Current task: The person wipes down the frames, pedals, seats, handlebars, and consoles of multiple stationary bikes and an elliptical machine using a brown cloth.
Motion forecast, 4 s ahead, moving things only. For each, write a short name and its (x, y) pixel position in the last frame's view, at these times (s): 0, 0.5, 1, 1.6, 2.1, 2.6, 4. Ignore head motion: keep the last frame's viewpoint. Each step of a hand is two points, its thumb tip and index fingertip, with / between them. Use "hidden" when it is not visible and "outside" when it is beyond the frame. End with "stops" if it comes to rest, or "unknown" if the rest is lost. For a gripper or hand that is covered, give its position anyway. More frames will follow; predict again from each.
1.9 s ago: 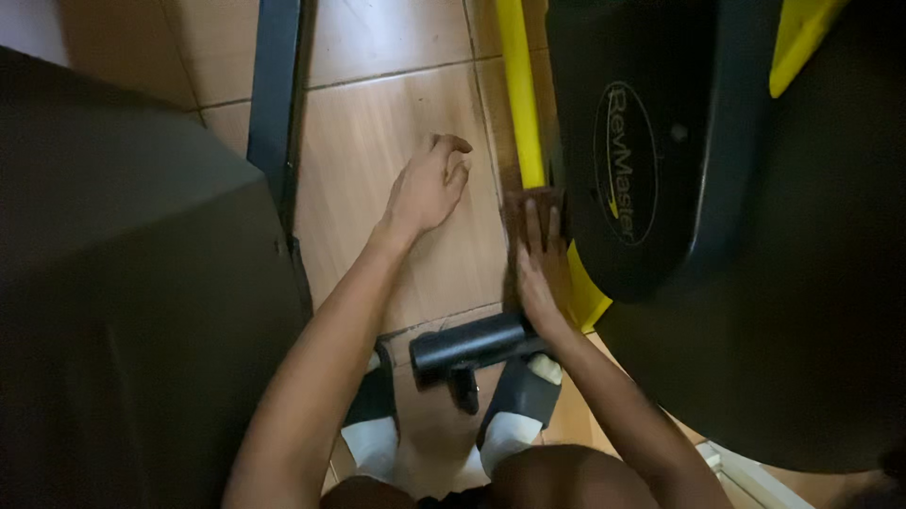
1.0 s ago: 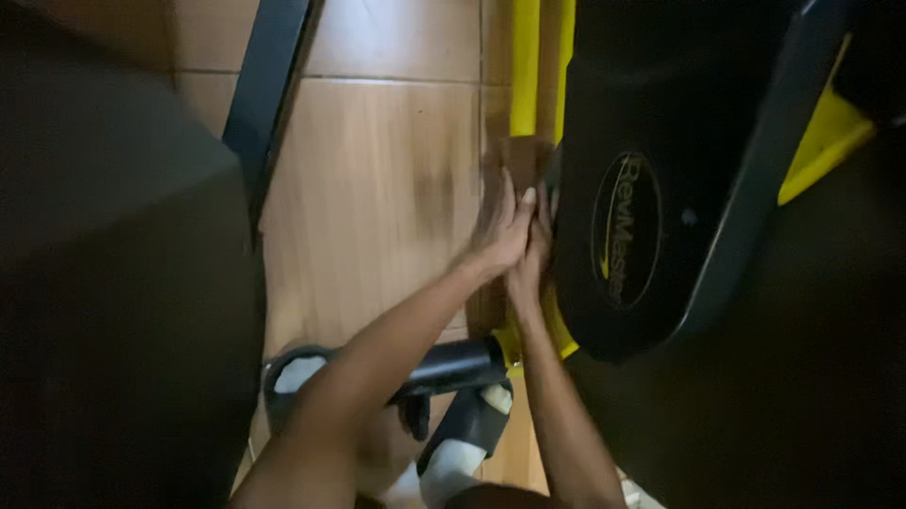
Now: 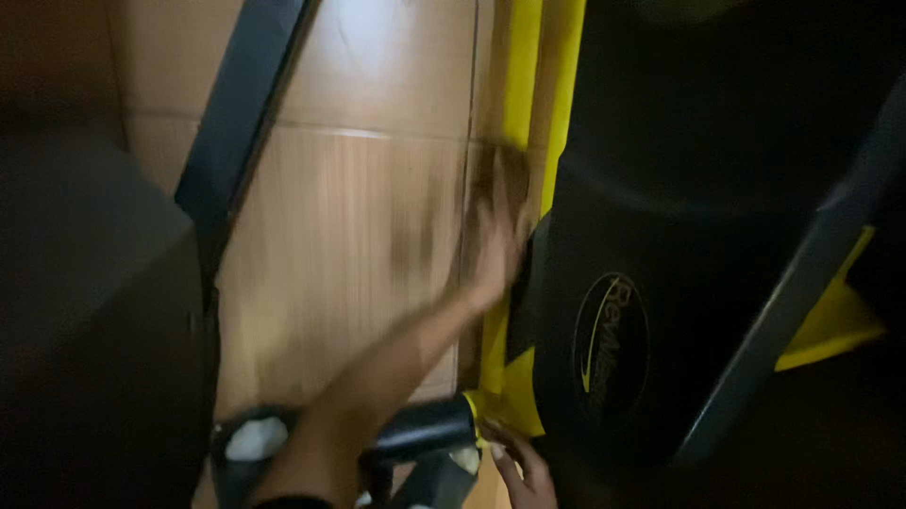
brown cloth: (498, 184) (524, 214) (470, 196) (467, 191) (468, 131) (468, 161) (455, 195)
left hand: (524, 203)/(500, 161) (522, 233)/(543, 200) (499, 225)/(478, 180) (498, 222)/(473, 170) (496, 154)/(479, 103) (510, 204)/(481, 138) (499, 219)/(454, 172)
right hand: (495, 445)/(488, 422) (484, 507)/(466, 459) (522, 187)/(518, 145) (516, 249)/(504, 184) (532, 265)/(534, 185) (546, 316)/(557, 220) (539, 416)/(529, 324)

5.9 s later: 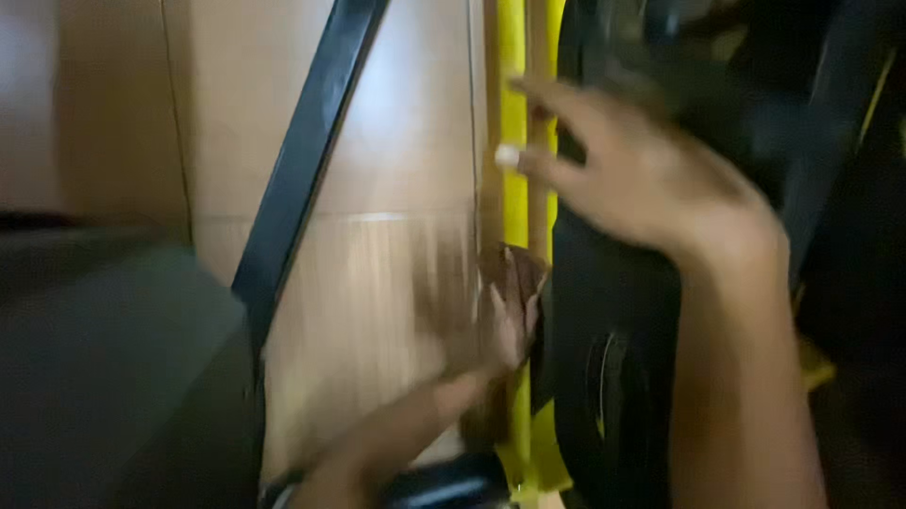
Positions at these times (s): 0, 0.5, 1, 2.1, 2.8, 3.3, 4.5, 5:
brown cloth: (518, 280) (544, 290) (605, 267) outside outside hidden outside outside
left hand: (548, 294)/(522, 256) (587, 290)/(564, 250) (607, 264)/(607, 242) outside (768, 61)/outside unknown

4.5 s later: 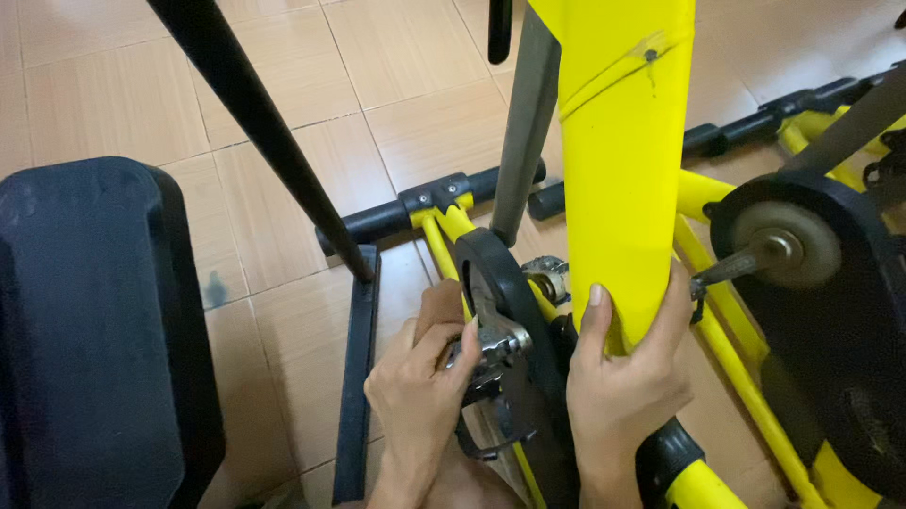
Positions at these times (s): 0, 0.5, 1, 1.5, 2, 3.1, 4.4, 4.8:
brown cloth: (442, 311) (441, 299) (393, 311) (388, 371) (446, 370) (440, 302) outside outside
left hand: (469, 320)/(461, 335) (468, 310)/(462, 330) (380, 340)/(335, 296) (291, 354)/(393, 306) (392, 419)/(383, 294) (407, 327)/(432, 260) outside (661, 8)/outside
right hand: (600, 284)/(673, 260) (592, 294)/(679, 272) (626, 326)/(681, 298) (415, 370)/(426, 347) (520, 304)/(548, 286) (468, 246)/(485, 209) (790, 112)/(812, 123) (787, 163)/(805, 165)

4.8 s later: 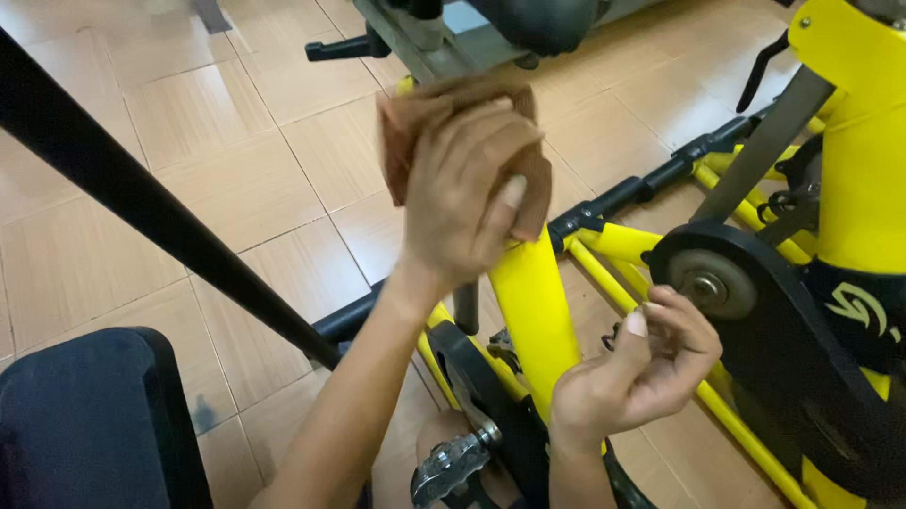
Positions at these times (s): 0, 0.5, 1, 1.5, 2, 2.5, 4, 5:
brown cloth: (460, 148) (486, 150) (437, 133) (335, 51) (400, 144) (475, 250) (562, 422) (526, 431)
left hand: (537, 208)/(550, 170) (571, 244)/(583, 218) (443, 162)/(385, 93) (354, 18)/outside (497, 188)/(393, 83) (525, 289)/(453, 204) (615, 472)/(547, 403) (588, 496)/(535, 428)
right hand: (637, 311)/(650, 309) (641, 318)/(651, 314) (634, 320)/(641, 316) (604, 317)/(612, 314) (589, 321)/(600, 321) (672, 336)/(668, 319) outside outside

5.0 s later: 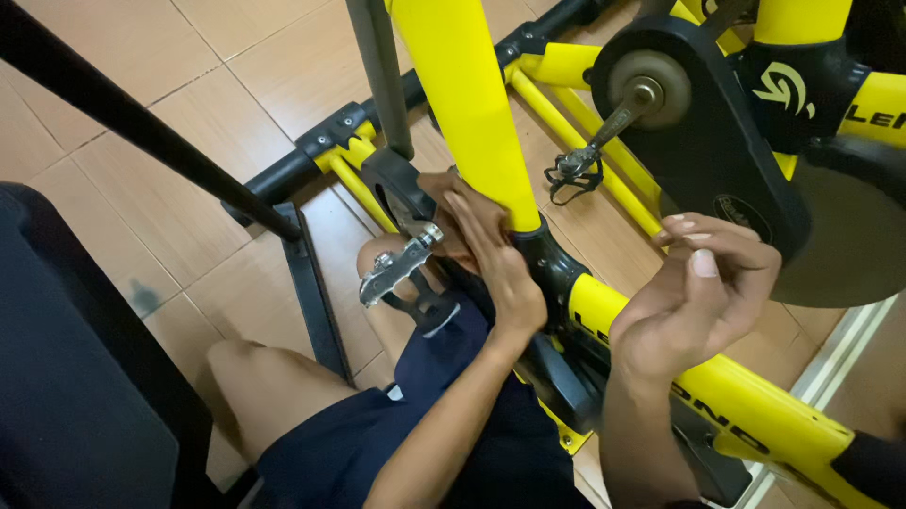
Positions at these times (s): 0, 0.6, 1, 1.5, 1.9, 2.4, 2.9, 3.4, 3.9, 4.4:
brown cloth: (460, 215) (460, 252) (429, 192) (370, 152) (316, 114) (234, 58) outside outside outside (359, 15)
left hand: (521, 260)/(470, 212) (529, 272)/(480, 230) (461, 209)/(446, 167) (403, 125)/(436, 109) (374, 86)/(448, 75) (199, 62)/(216, 25) outside (399, 14)/outside (411, 30)/outside (382, 44)/outside
right hand: (698, 251)/(696, 250) (490, 242)/(526, 184) (477, 249)/(520, 185) (479, 258)/(514, 185) (468, 236)/(519, 169) (465, 225)/(525, 173) (468, 218)/(544, 182) (482, 219)/(556, 193) (484, 218)/(559, 197) (480, 212)/(552, 181)

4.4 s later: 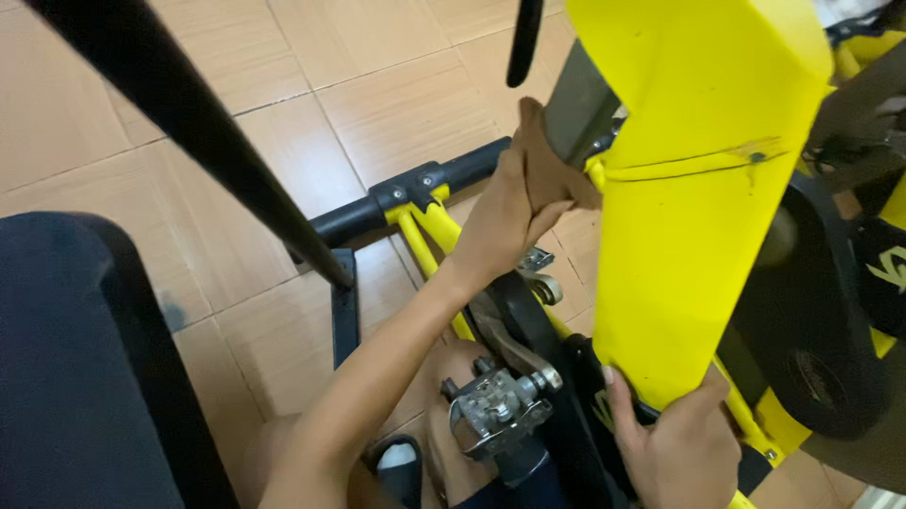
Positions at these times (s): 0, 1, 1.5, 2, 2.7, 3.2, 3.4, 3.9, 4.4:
brown cloth: (552, 167) (519, 216) (555, 119) (540, 173) (554, 132) (499, 206) (476, 209) (440, 256) (441, 264)
left hand: (571, 203)/(530, 119) (545, 231)/(536, 143) (588, 181)/(551, 103) (562, 205)/(548, 148) (592, 162)/(570, 107) (538, 234)/(522, 186) (483, 194)/(498, 207) (418, 254)/(458, 240) (450, 274)/(434, 243)
right hand: (609, 377)/(703, 369) (607, 378)/(702, 377) (611, 376)/(700, 376) (612, 373)/(696, 378) (612, 369)/(693, 379) (615, 370)/(702, 379) (615, 378)/(702, 372) (611, 368)/(692, 362) (604, 361)/(679, 354)

